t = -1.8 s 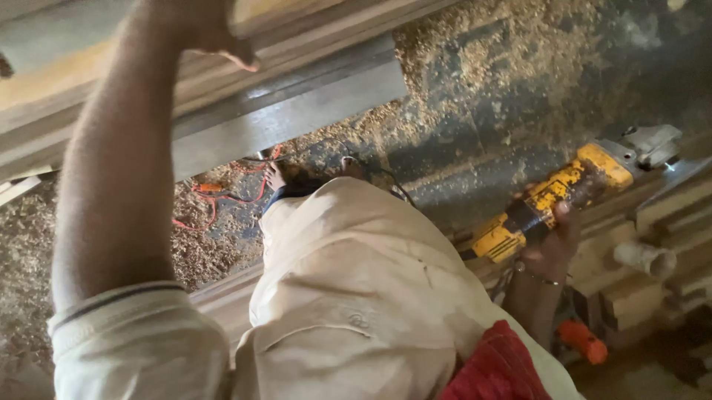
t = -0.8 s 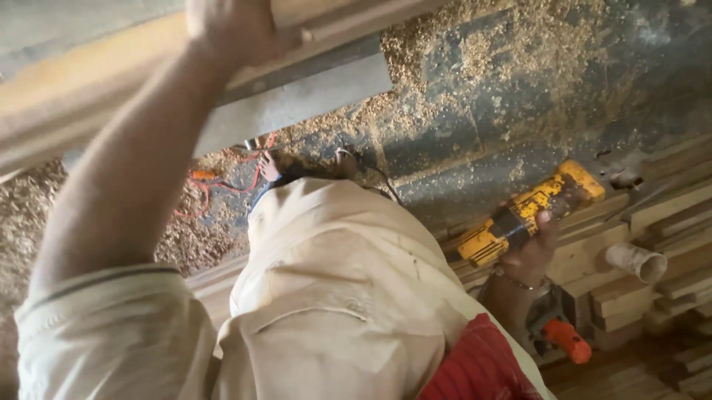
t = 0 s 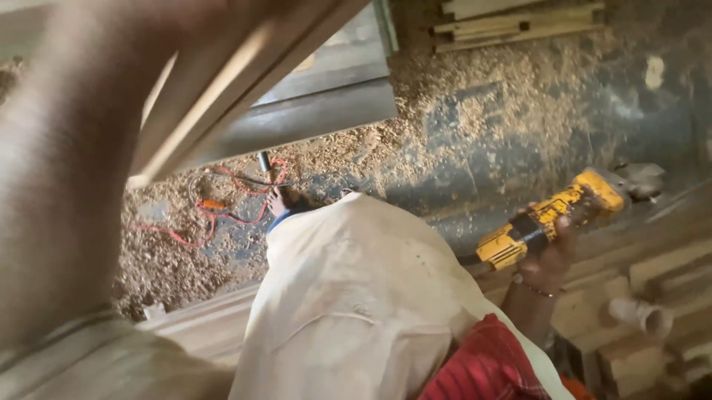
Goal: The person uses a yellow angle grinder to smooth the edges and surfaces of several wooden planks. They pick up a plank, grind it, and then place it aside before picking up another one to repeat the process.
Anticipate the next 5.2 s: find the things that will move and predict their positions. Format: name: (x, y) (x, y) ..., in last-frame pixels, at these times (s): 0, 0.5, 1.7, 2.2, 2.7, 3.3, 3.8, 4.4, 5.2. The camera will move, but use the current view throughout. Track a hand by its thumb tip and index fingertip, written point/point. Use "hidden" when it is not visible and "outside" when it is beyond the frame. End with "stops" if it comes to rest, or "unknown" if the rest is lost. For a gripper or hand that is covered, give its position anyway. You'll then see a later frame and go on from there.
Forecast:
yellow angle grinder: (570, 209) (539, 190) (523, 144) (431, 116) (424, 130) (391, 120) (172, 215) (134, 219) (342, 172)
bunch of wooden planks: (242, 84) (212, 79) (214, 113) (255, 105) stops
right hand: (564, 221)/(546, 205) (534, 208)/(516, 192) (533, 162)/(509, 140) (463, 154)/(406, 101) (402, 143)/(401, 121) (366, 169)/(371, 138) (213, 274)/(188, 200) (174, 274)/(154, 195) (357, 231)/(365, 159)

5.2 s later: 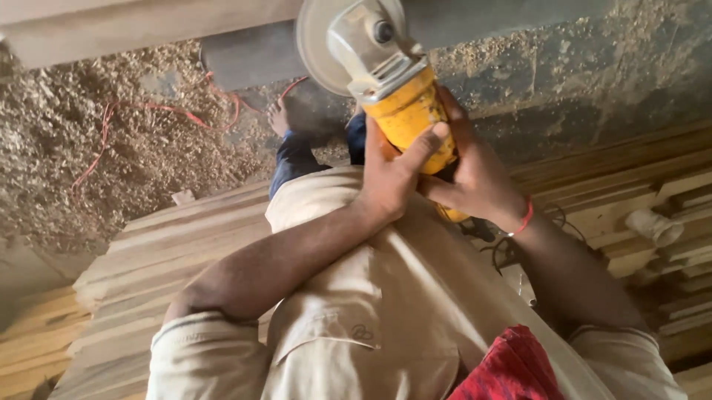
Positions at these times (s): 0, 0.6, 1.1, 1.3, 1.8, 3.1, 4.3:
yellow angle grinder: (398, 98) (688, 54) (697, 48) (629, 58) (359, 101) (300, 114) outside
left hand: (436, 131)/(410, 93) outside/(675, 53) outside/(680, 45) (662, 90)/(617, 59) (399, 126)/(373, 91) (334, 137)/(315, 102) outside/(710, 40)
right hand: (410, 180)/(436, 83) (646, 118)/(706, 48) (660, 107)/(702, 54) (597, 127)/(646, 56) (382, 176)/(394, 80) (329, 181)/(326, 97) (692, 112)/outside

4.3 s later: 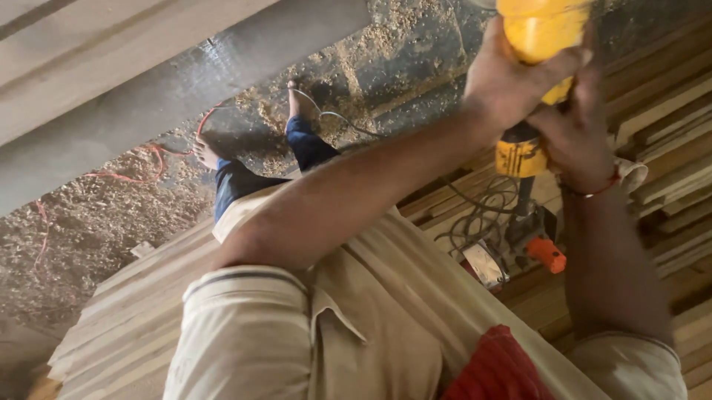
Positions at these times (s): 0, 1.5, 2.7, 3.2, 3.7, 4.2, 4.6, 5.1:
yellow angle grinder: (541, 36) outside (95, 188) outside outside (213, 143) (424, 88) (566, 39)
left hand: (581, 60)/(529, 25) outside (130, 217)/(115, 172) outside outside (248, 172)/(229, 129) (458, 116)/(421, 74) (614, 49)/(556, 10)
right hand: (512, 105)/(558, 21) outside (139, 259)/(87, 190) outside outside (253, 218)/(225, 136) (417, 165)/(447, 74) (531, 97)/(564, 41)

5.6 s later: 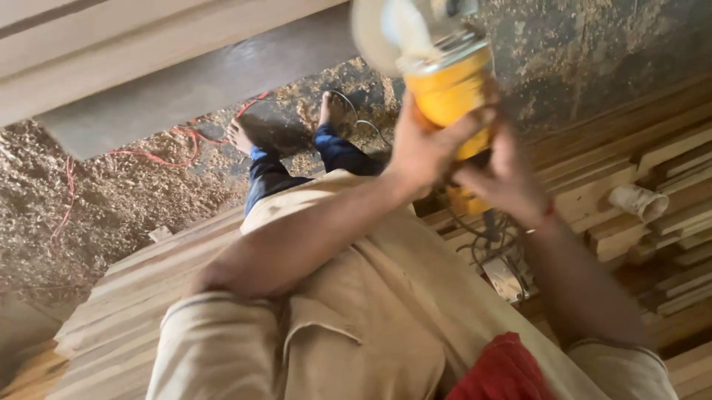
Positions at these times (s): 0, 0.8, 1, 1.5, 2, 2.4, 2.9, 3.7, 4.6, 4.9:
yellow angle grinder: (447, 87) outside outside outside (233, 149) (445, 106) (631, 71) (373, 121) outside (179, 188)
left hand: (481, 115)/(455, 75) outside outside outside (267, 175)/(245, 134) (480, 138)/(450, 96) (671, 92)/(626, 51) (408, 151)/(381, 105) (38, 302)/(34, 237) (196, 229)/(178, 182)
right hand: (446, 163)/(475, 88) outside (18, 315)/outside (68, 274)/outside (273, 224)/(256, 132) (437, 189)/(482, 98) (588, 141)/(665, 51) (395, 201)/(415, 111) (59, 314)/outside (194, 277)/(192, 202)

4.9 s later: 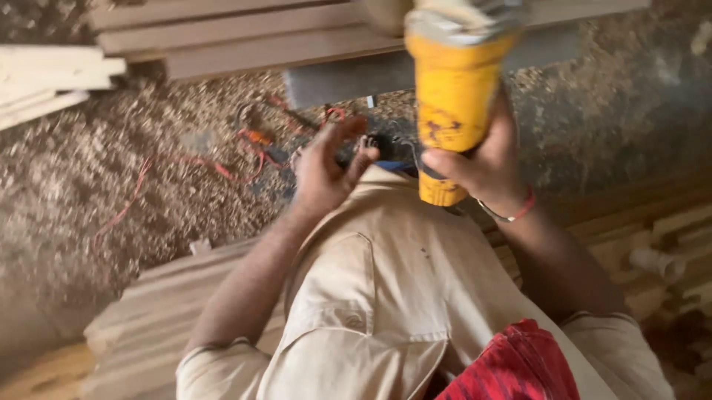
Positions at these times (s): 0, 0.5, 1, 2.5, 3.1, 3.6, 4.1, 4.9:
yellow angle grinder: (458, 69) (703, 130) (710, 101) (396, 138) (183, 186) (356, 141) (652, 64) (625, 67)
bunch of wooden planks: (350, 28) (445, 3) outside (422, 33) stops
left hand: (375, 156)/(359, 122) (445, 48)/outside (429, 18)/outside (439, 151)/(411, 124) (208, 194)/(198, 170) (399, 153)/(379, 134) (699, 83)/(646, 60) (672, 83)/(632, 56)
right hand: (429, 154)/(450, 89) (651, 164)/(669, 137) (664, 147)/(682, 114) (433, 197)/(407, 120) (254, 224)/(213, 148) (408, 198)/(384, 116) (646, 130)/(668, 54) (634, 136)/(645, 53)

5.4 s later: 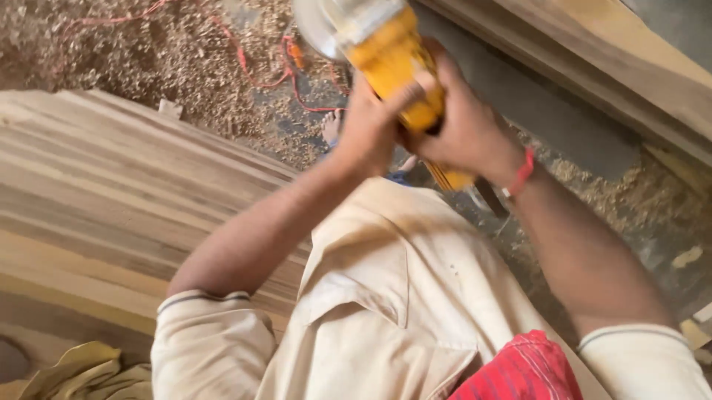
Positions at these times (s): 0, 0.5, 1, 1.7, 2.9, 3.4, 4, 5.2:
yellow angle grinder: (384, 56) (268, 66) (299, 42) (485, 123) (655, 178) (511, 132) (254, 61) (524, 49)
left hand: (422, 83)/(408, 46) (295, 91)/(302, 60) (325, 70)/(331, 42) (509, 157)/(502, 135) (667, 217)/(656, 163) (527, 173)/(525, 138) (283, 93)/(291, 59) (522, 175)/(528, 119)
right hand: (398, 134)/(424, 37) (283, 139)/(280, 44) (311, 115)/(330, 20) (472, 162)/(509, 107) (621, 199)/(653, 178) (502, 174)/(536, 117) (293, 118)/(279, 28) (551, 160)/(615, 58)

